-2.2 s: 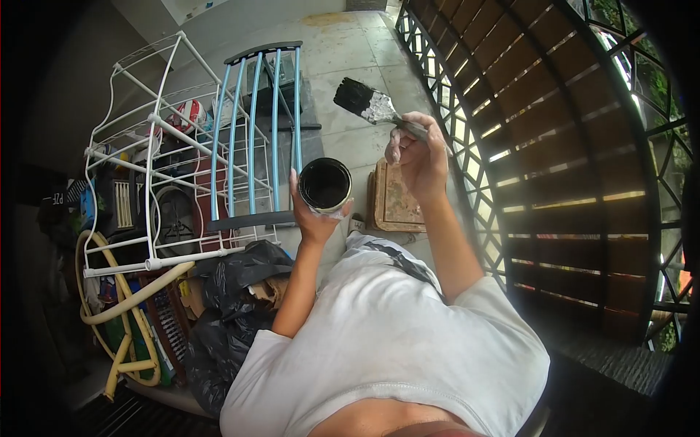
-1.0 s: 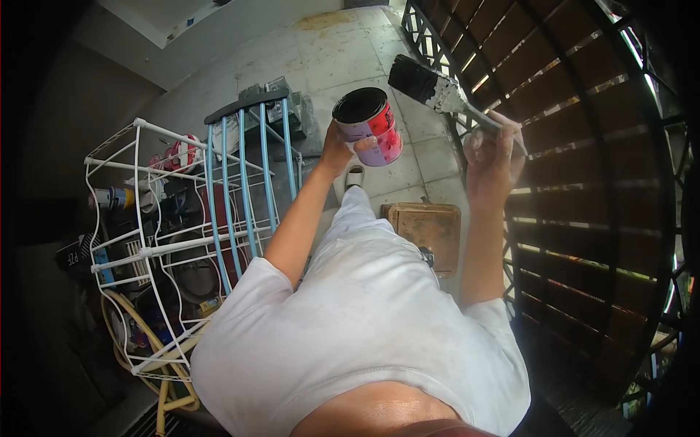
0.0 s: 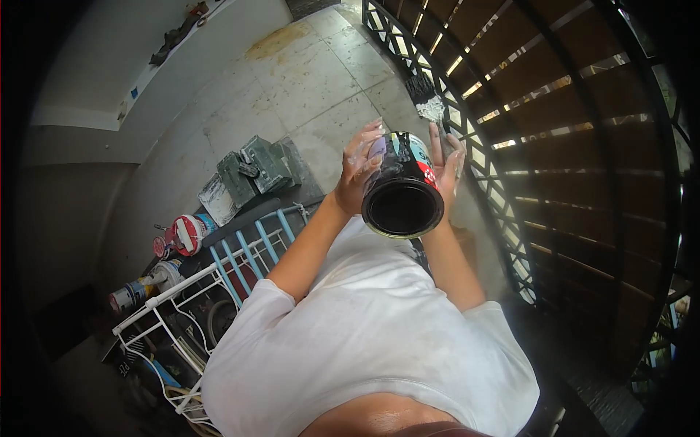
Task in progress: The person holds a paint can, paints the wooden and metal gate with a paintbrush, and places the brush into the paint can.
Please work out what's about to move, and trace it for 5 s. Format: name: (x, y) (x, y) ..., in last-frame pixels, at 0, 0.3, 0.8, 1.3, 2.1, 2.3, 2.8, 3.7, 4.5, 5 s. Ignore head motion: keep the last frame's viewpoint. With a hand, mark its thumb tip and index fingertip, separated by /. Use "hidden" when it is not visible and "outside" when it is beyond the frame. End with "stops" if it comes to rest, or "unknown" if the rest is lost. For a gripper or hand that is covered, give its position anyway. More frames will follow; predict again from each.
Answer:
open can of black paint: (401, 186) (406, 131) (392, 10) (367, 8) outside outside outside outside outside outside
paintbrush with black bristles: (432, 111) (431, 71) (440, 5) outside outside outside outside outside outside outside
left hand: (394, 181)/(370, 140) (396, 123)/(380, 97) (421, 34)/(375, 12) (397, 32)/outside (330, 8)/outside (330, 7)/outside (338, 6)/outside outside outside outside
right hand: (461, 152)/(448, 136) (462, 102)/(446, 92) (460, 26)/(447, 20) (483, 15)/(468, 6) outside outside outside outside outside outside

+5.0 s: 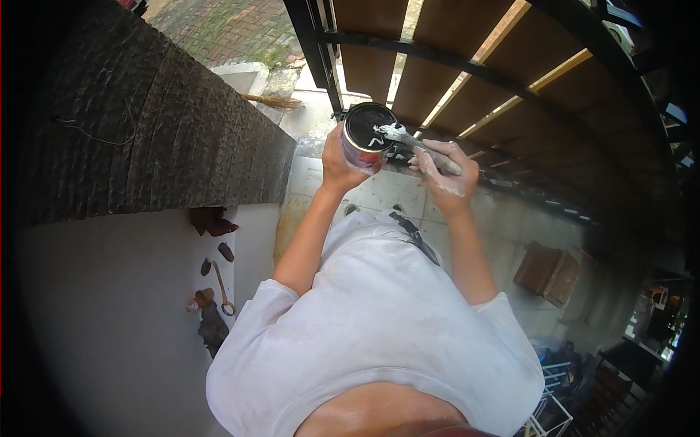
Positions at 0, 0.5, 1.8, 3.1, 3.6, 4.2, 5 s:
open can of black paint: (367, 137) (367, 121) (324, 105) hidden (324, 110) (322, 110) (320, 112)
paintbrush with black bristles: (406, 139) (417, 117) (417, 80) (434, 82) (413, 67) (405, 63) (333, 53)
left hand: (382, 160)/(349, 120) (386, 148)/(351, 110) (326, 132)/(322, 91) unknown
right hand: (415, 152)/(420, 144) (433, 128)/(444, 128) (417, 100)/(418, 111) (433, 96)/(435, 104) (408, 82)/(412, 91) (399, 81)/(406, 83) (328, 76)/(333, 76)

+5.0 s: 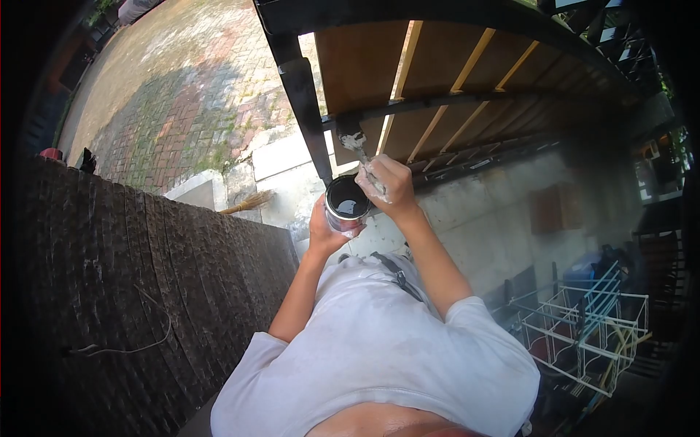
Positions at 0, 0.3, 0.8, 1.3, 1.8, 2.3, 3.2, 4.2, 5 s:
paintbrush with black bristles: (357, 146) (371, 144) (357, 145) (366, 146) (380, 156) (360, 154) (381, 145) (385, 147) (393, 149)
right hand: (363, 172)/(371, 171) (379, 166)/(388, 167) (361, 175)/(368, 170) (371, 174)/(377, 172) (384, 179)/(393, 180) (366, 183)/(373, 178) (382, 172)/(388, 173) (391, 175)/(393, 158) (405, 168)/(405, 154)

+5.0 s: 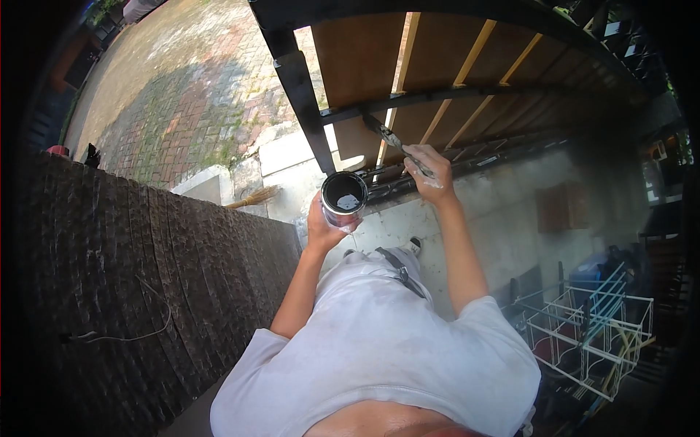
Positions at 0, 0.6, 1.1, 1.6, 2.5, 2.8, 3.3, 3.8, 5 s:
open can of black paint: (343, 200) (346, 199) (340, 198) (338, 197) (348, 194) (350, 194) (353, 191) (365, 187) (442, 193)
paintbrush with black bristles: (394, 142) (399, 131) (379, 138) (373, 143) (431, 128) (433, 128) (444, 127) (447, 123) (509, 115)
left hand: (360, 221)/(330, 188) (363, 220)/(333, 187) (356, 219)/(325, 188) (356, 218)/(324, 185) (364, 217)/(334, 182) (366, 215)/(339, 182) (372, 213)/(345, 179) (382, 210)/(355, 173) (463, 205)/(434, 185)
right hand: (407, 161)/(406, 147) (411, 150)/(411, 136) (391, 162)/(391, 147) (382, 166)/(384, 150) (431, 150)/(435, 138) (438, 147)/(438, 137) (450, 146)/(453, 136) (456, 141)/(458, 131) (511, 132)/(511, 124)

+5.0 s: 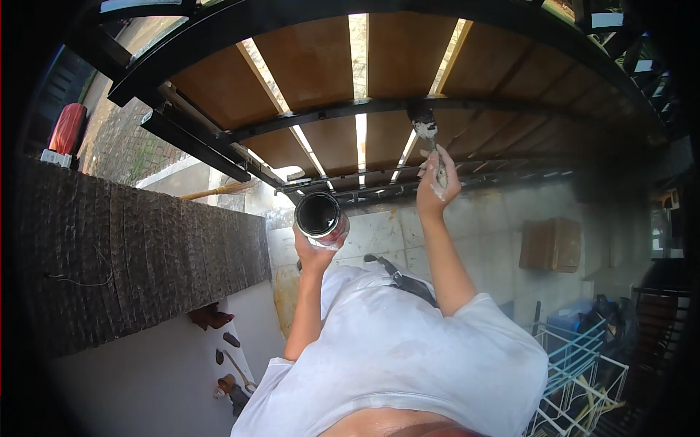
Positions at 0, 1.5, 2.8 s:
open can of black paint: (322, 220) (293, 340) (234, 377)
paintbrush with black bristles: (428, 134) (335, 305) (227, 370)
left hand: (348, 235)/(312, 210) (316, 346)/(281, 338) (244, 373)/(227, 384)
right hand: (427, 156)/(430, 146) (359, 314)/(351, 304) (232, 373)/(229, 363)

